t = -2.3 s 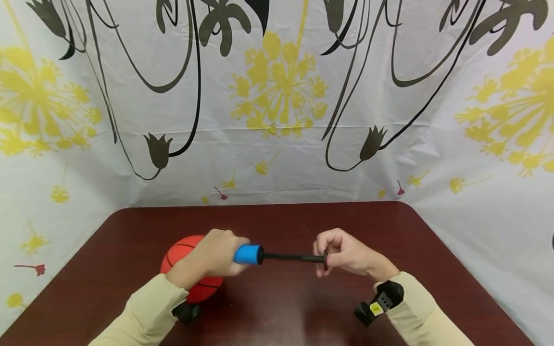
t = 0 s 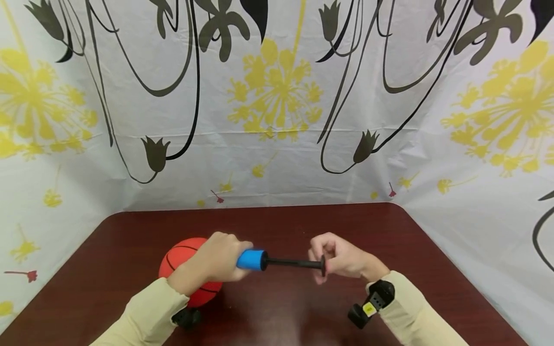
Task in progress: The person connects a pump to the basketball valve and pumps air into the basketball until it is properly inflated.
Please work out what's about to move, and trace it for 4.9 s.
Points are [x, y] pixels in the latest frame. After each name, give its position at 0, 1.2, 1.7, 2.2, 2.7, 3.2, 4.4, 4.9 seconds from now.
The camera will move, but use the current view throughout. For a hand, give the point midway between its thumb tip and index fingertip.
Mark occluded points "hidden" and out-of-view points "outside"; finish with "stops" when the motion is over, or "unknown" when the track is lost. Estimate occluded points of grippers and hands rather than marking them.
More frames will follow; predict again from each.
small orange basketball: [190, 272] [195, 264] [182, 263] [188, 264] [187, 267] [191, 268] [231, 254] [240, 236]
blue hand pump: [241, 259] [247, 263] [235, 257] [245, 261] [246, 259] [246, 261] [279, 257] [285, 249]
left hand: [254, 265] [255, 267] [248, 263] [254, 265] [256, 264] [256, 266] [260, 247] [248, 234]
right hand: [326, 266] [294, 273] [326, 268] [297, 270] [301, 269] [287, 261] [292, 268] [300, 262]

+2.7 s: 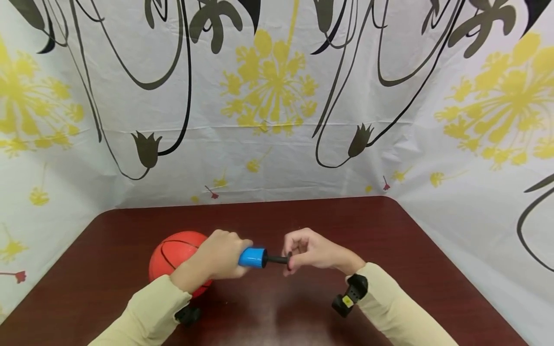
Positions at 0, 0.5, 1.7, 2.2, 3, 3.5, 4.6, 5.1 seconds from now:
small orange basketball: [181, 264] [185, 266] [226, 250] [235, 232] [238, 232] [247, 229] [261, 224] [259, 213]
blue hand pump: [241, 256] [241, 257] [274, 253] [281, 244] [281, 260] [277, 258] [291, 254] [291, 256]
left hand: [251, 261] [252, 262] [255, 243] [243, 230] [248, 233] [256, 227] [273, 223] [274, 216]
right hand: [297, 265] [282, 256] [288, 264] [296, 257] [275, 257] [272, 256] [286, 253] [287, 253]

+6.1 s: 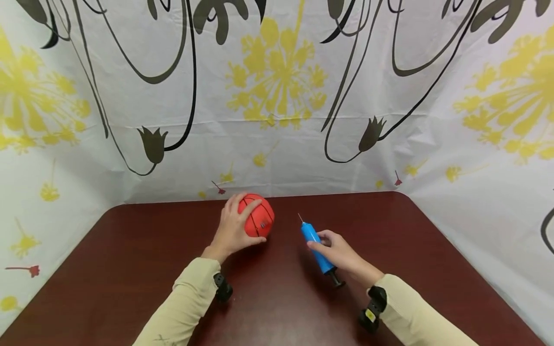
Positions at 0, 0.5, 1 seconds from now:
small orange basketball: [254, 216] [256, 229] hidden
blue hand pump: [318, 248] [304, 243] hidden
left hand: [267, 221] [269, 235] unknown
right hand: [318, 240] [305, 237] unknown

